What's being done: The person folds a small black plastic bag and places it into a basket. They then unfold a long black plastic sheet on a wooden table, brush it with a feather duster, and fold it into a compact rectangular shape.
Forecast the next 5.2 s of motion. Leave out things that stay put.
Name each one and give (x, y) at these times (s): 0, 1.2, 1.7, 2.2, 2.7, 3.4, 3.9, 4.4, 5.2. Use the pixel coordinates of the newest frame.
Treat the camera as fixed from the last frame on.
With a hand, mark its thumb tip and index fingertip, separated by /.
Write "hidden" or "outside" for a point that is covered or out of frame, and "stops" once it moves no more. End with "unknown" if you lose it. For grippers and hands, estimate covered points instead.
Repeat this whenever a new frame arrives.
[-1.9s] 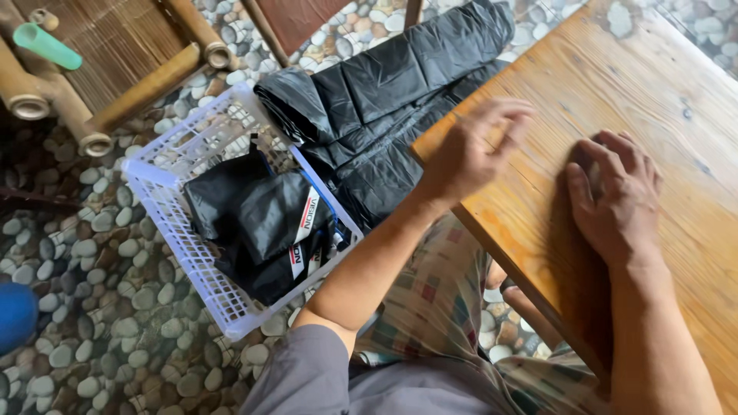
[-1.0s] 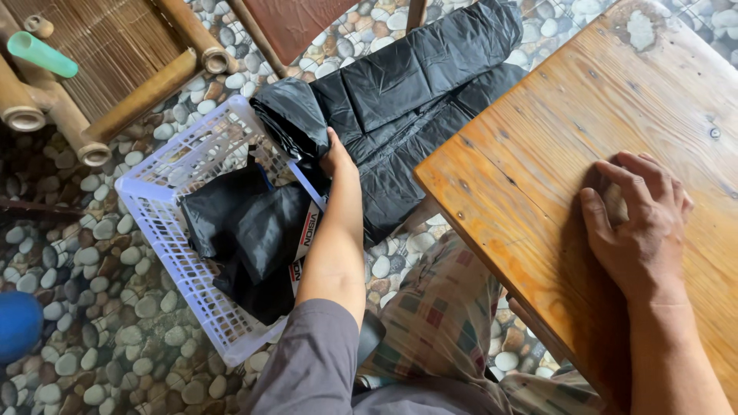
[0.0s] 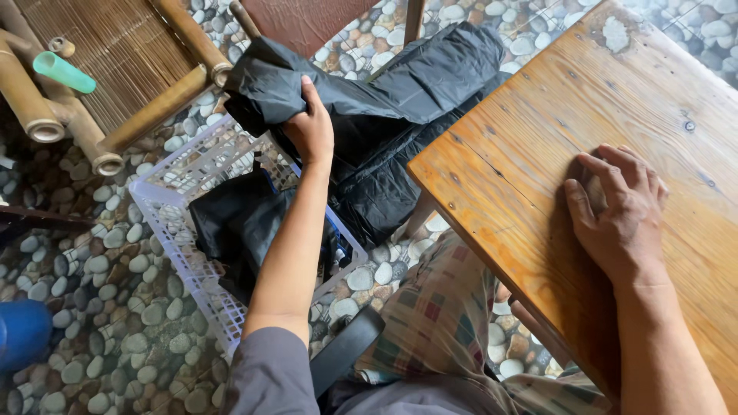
long folded black plastic sheet: (369, 98) hidden outside outside outside outside outside outside outside
left hand: (305, 81)/(288, 80) outside unknown
right hand: (572, 187)/(580, 162) (347, 263)/(360, 197) (393, 289)/(384, 246) outside outside unknown

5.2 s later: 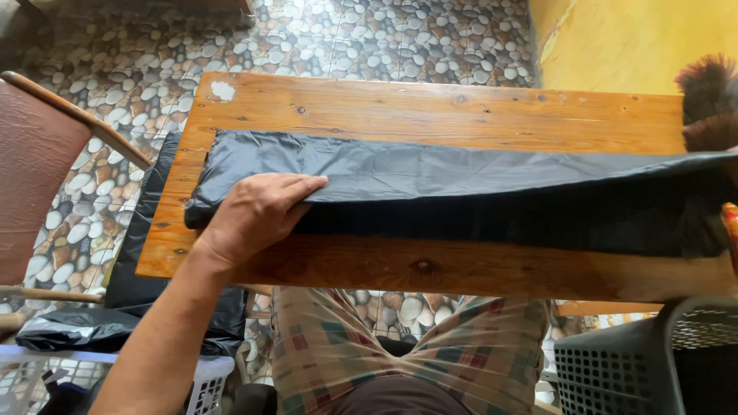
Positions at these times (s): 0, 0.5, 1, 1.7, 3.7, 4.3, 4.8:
long folded black plastic sheet: (461, 190) (453, 177) (464, 160) (464, 173) (444, 163) (451, 164) (451, 164)
feather duster with orange handle: (713, 133) (713, 133) (713, 133) (713, 133) (511, 147) (389, 243) (388, 260)
left hand: (310, 203)/(323, 182) (310, 109)/(279, 80) (282, 200)/(263, 176) (303, 139)/(301, 104) (219, 159)/(210, 141) (221, 158)/(206, 139) (229, 164)/(200, 137)

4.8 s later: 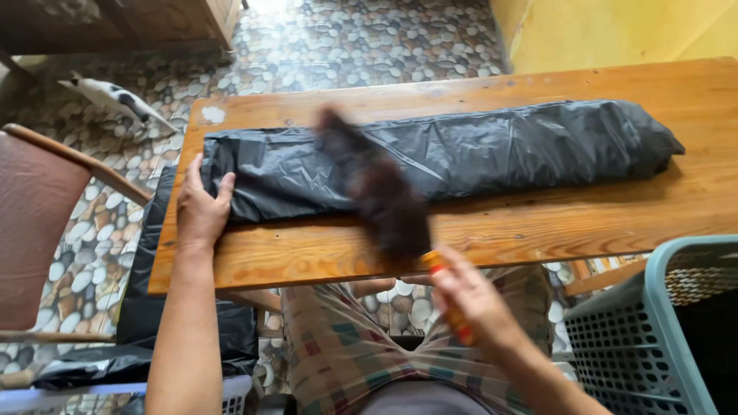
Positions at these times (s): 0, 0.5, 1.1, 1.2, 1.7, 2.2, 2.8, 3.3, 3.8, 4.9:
long folded black plastic sheet: (444, 156) (444, 156) (444, 156) (444, 156) (444, 156) (447, 165) (438, 167) (440, 162) (445, 186) (442, 171)
feather duster with orange handle: (389, 207) (382, 233) (328, 230) (383, 196) (713, 115) (702, 93) (667, 59) stops
left hand: (230, 177)/(200, 156) (210, 169)/(196, 156) (219, 174)/(199, 156) (221, 174)/(202, 155) (222, 177)/(203, 159) (225, 160)/(215, 150) (310, 155)/(301, 129) (290, 140)/(275, 130) (285, 280)/(293, 240) (317, 223)/(298, 176)
right hand: (445, 277)/(442, 244) (433, 311)/(425, 273) (383, 308)/(372, 266) (421, 257)/(414, 218) (700, 176)/(722, 147) (702, 141)/(720, 106) (574, 132)/(559, 106) (617, 119)/(633, 107) (667, 232)/(664, 195) (652, 190)/(659, 169)

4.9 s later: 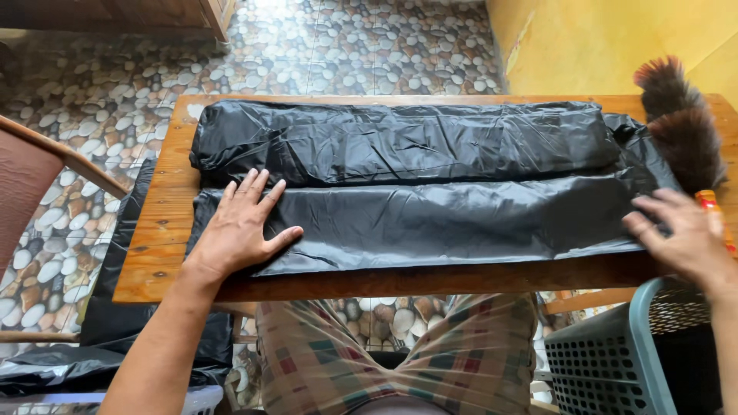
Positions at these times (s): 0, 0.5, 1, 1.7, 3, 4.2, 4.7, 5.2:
feather duster with orange handle: (685, 141) (590, 147) (503, 153) (555, 199) (604, 203) (645, 191) (352, 240) (361, 223)
left hand: (299, 232)/(283, 181) (259, 208)/(234, 173) (237, 188)/(223, 162) (228, 179)/(212, 157) (316, 143)/(299, 113) (331, 247)/(320, 233) (326, 264)/(305, 242) (325, 263)/(309, 235)

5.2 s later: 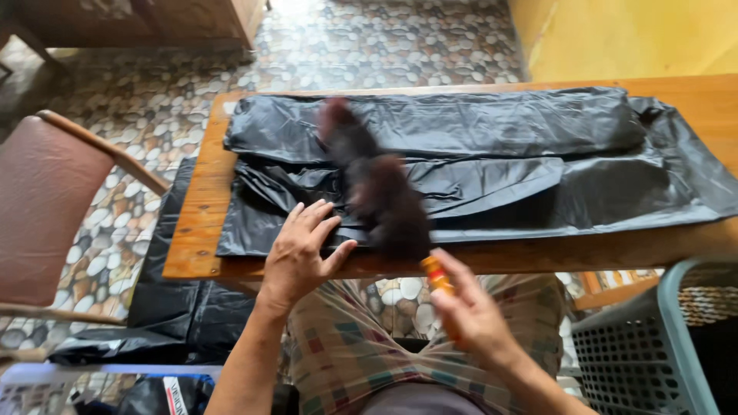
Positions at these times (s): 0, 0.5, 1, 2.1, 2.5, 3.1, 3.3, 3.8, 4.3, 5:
long folded black plastic sheet: (455, 167) (455, 167) (455, 167) (472, 156) (462, 165) (451, 165) stops
feather duster with orange handle: (386, 205) (376, 223) (732, 153) (734, 153) outside (567, 168) (380, 217) (525, 187) (712, 185) (698, 169)
left hand: (353, 244)/(337, 218) (351, 239)/(340, 222) (364, 154)/(359, 148) (412, 106)/(408, 107) (407, 179)/(418, 176) (428, 243)/(411, 206) (429, 263)/(417, 200) (423, 238)/(410, 206) (422, 238)/(412, 205) (396, 120)/(393, 97)
right hand: (443, 296)/(440, 252) (434, 322)/(432, 272) (651, 216)/(696, 195) (655, 218)/(691, 203) (666, 220)/(699, 205) (538, 258)/(556, 221) (447, 308)/(437, 258) (528, 274)/(534, 236) (652, 252)/(675, 230) (639, 267)/(669, 238)

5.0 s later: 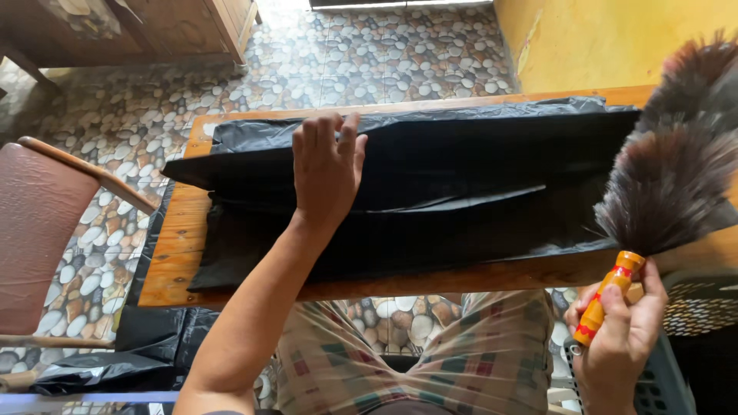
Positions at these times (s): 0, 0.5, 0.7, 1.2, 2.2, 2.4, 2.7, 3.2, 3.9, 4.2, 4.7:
long folded black plastic sheet: (421, 184) (435, 186) (436, 185) (430, 185) (435, 188) (430, 189) (428, 187) (428, 187) (427, 144) (431, 146) (411, 146)
feather duster with orange handle: (666, 184) (605, 184) (535, 192) (457, 197) (384, 229) (459, 203) (480, 207) (335, 224) (553, 151) (399, 214) (443, 192)
left hand: (365, 140)/(358, 119) (367, 192)/(346, 159) (334, 188)/(313, 159) (311, 200)/(296, 168) (330, 191)/(322, 163) (322, 200)/(310, 165) (361, 286)/(356, 229) (316, 273)/(327, 259) (303, 122)/(280, 90) (292, 145)/(266, 130) (231, 145)/(226, 142)
right hand: (613, 286)/(643, 255) (568, 290)/(592, 256) (530, 290)/(549, 253) (490, 287)/(493, 247) (432, 332)/(432, 277) (486, 298)/(492, 259) (470, 308)/(484, 264) (397, 311)/(393, 262) (528, 292)/(553, 240) (458, 307)/(459, 257) (440, 291)/(453, 250)

